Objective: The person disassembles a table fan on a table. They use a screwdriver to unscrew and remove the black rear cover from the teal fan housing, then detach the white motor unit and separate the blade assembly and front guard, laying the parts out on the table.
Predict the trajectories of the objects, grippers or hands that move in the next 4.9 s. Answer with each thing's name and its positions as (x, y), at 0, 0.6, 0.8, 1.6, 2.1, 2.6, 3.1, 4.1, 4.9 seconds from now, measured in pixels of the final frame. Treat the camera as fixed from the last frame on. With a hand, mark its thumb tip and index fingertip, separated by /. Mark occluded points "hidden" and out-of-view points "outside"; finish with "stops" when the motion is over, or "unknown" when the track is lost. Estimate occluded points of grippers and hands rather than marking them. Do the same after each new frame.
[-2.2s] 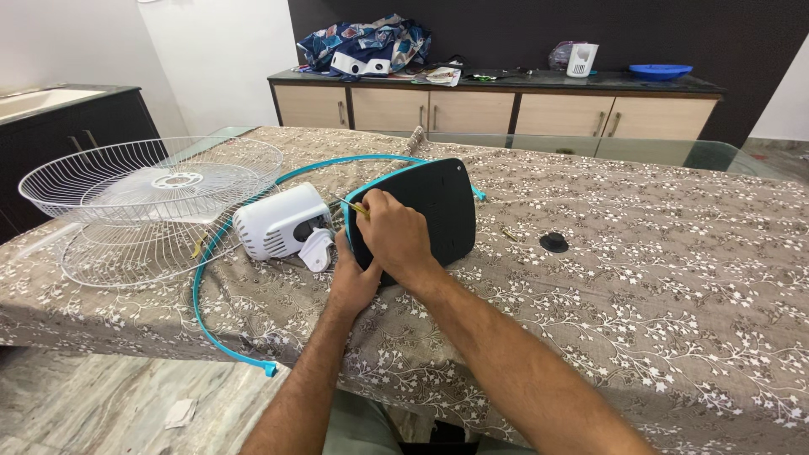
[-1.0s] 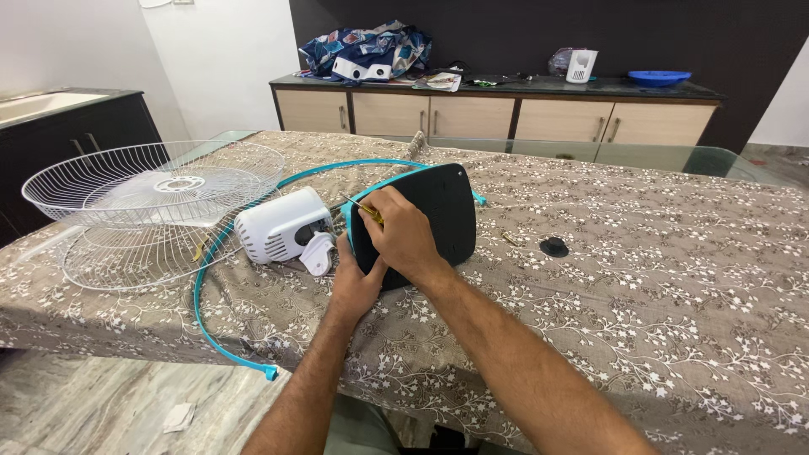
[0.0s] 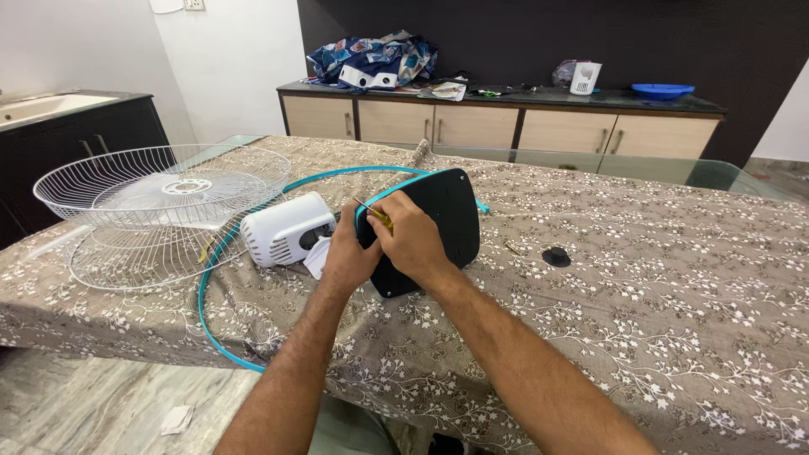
yellow-handled screwdriver: (378, 215) (366, 220) (364, 220) (363, 224) (366, 227) (362, 224) (362, 228) stops

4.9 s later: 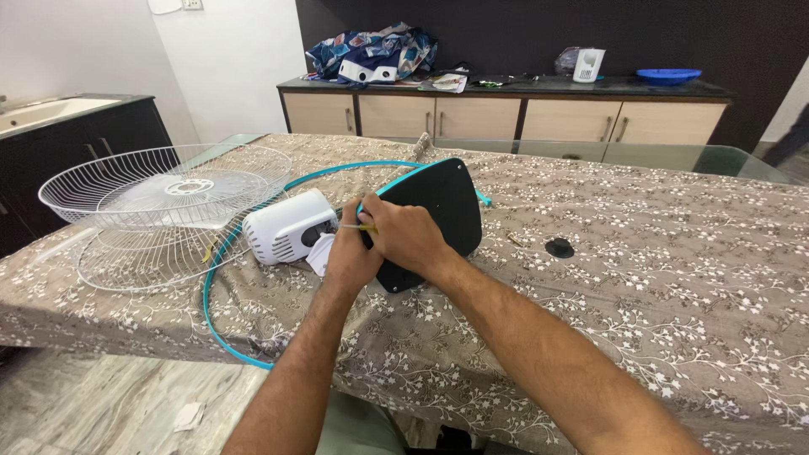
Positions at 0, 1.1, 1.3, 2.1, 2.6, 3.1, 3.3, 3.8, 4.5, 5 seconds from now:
yellow-handled screwdriver: (365, 227) (397, 218) (399, 222) (397, 221) (390, 216) (389, 219) (390, 221) (385, 219) (391, 225) (385, 218)
left hand: (386, 235)/(361, 197) (398, 246)/(364, 230) (398, 247)/(360, 231) (398, 248)/(364, 235) stops
right hand: (364, 220)/(372, 212) (403, 225)/(407, 217) (401, 228)/(405, 220) (398, 225)/(402, 220) (386, 221)/(404, 217) (386, 222)/(404, 215) (385, 227)/(401, 219) stops

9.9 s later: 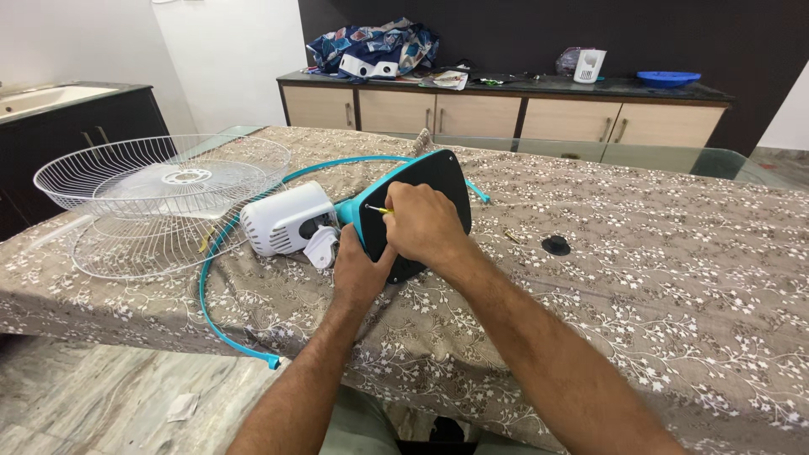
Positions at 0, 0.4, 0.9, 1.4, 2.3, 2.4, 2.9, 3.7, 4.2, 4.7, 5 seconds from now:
yellow-handled screwdriver: (386, 211) (384, 211) (384, 210) (386, 210) (387, 212) (387, 211) (387, 213) (434, 189) (537, 238) stops
left hand: (397, 242)/(364, 230) (398, 243)/(364, 228) (399, 242)/(364, 229) (399, 243)/(363, 226) (400, 239)/(368, 228) (399, 242)/(367, 229) (401, 244)/(366, 230) (390, 234)/(356, 217) (380, 232)/(356, 226) (376, 229)/(358, 224) (366, 225)/(352, 217)
right hand: (389, 220)/(395, 210) (385, 208)/(397, 214) (384, 213)/(396, 217) (387, 213)/(397, 215) (387, 207)/(392, 223) (388, 209)/(394, 220) (391, 203)/(399, 220) (439, 192)/(444, 206) (525, 252)/(530, 254) (517, 245)/(519, 243) (519, 245)/(511, 237)

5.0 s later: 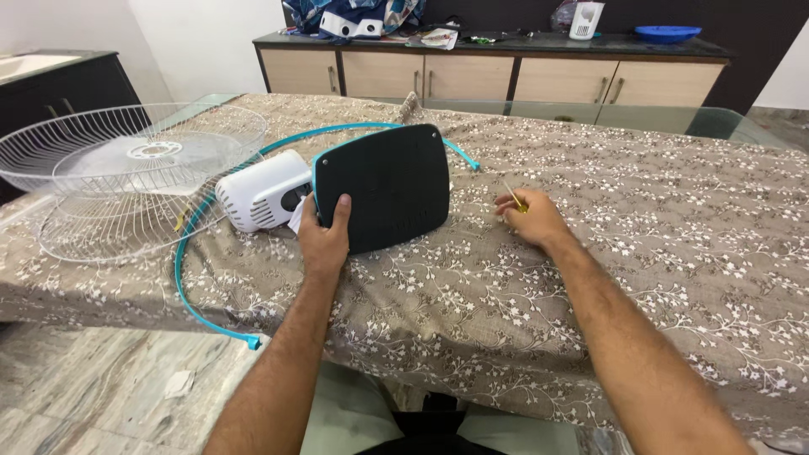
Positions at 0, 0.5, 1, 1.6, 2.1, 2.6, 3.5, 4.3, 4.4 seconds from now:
teal fan stand with black base plate: (380, 188) (377, 185) (393, 181) (452, 184) (474, 173) (473, 169) (478, 180) (491, 174) (493, 175)
yellow-handled screwdriver: (520, 203) (515, 216) (523, 211) (497, 215) (516, 198) (498, 198) (471, 198) (485, 196) (486, 197)
white fan motor unit: (265, 192) (265, 192) (265, 192) (265, 192) (265, 192) (265, 187) (290, 195) (304, 190) (307, 190)
white wire fan guard with hub plate: (134, 152) (134, 152) (134, 152) (134, 152) (134, 152) (134, 152) (146, 160) (150, 164) (153, 163)
white wire fan guard: (133, 210) (133, 210) (133, 210) (133, 210) (133, 210) (133, 210) (144, 218) (152, 226) (155, 226)
translucent white fan blade: (133, 171) (133, 171) (133, 171) (133, 171) (133, 171) (133, 171) (141, 179) (142, 186) (145, 186)
teal plastic guard rim: (247, 161) (247, 161) (247, 161) (247, 161) (247, 161) (247, 161) (259, 160) (268, 154) (270, 154)
left hand: (346, 197)/(331, 189) (341, 199)/(314, 187) (372, 194)/(339, 188) (453, 225)/(436, 206) (335, 204)/(331, 211) (306, 209)/(285, 214) (284, 188)/(221, 205) (292, 177)/(271, 189) (284, 174)/(278, 192)
right hand: (506, 213)/(498, 206) (509, 232)/(511, 226) (510, 217)/(515, 214) (465, 240)/(488, 187) (489, 217)/(523, 183) (440, 240)/(447, 241) (451, 183)/(456, 196) (464, 181)/(464, 195) (467, 180)/(464, 194)

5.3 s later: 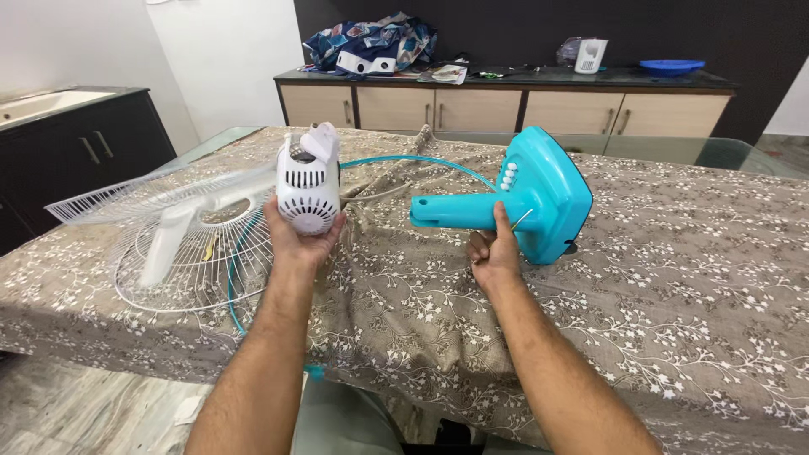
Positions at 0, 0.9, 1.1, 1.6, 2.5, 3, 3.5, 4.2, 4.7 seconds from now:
white fan motor unit: (308, 187) (360, 213) (363, 216) (363, 215) (359, 222) (355, 222) stops
white wire fan guard with hub plate: (158, 193) (107, 190) stops
translucent white fan blade: (174, 222) (210, 212) stops
teal plastic guard rim: (269, 201) (287, 184) stops
left hand: (272, 197)/(311, 193) (353, 211)/(325, 212) (352, 209)/(327, 212) (350, 206)/(329, 220) (388, 217)/(385, 205) (421, 247)/(426, 227) (426, 252)/(420, 236) (413, 242)/(401, 225) (402, 233)/(393, 217)

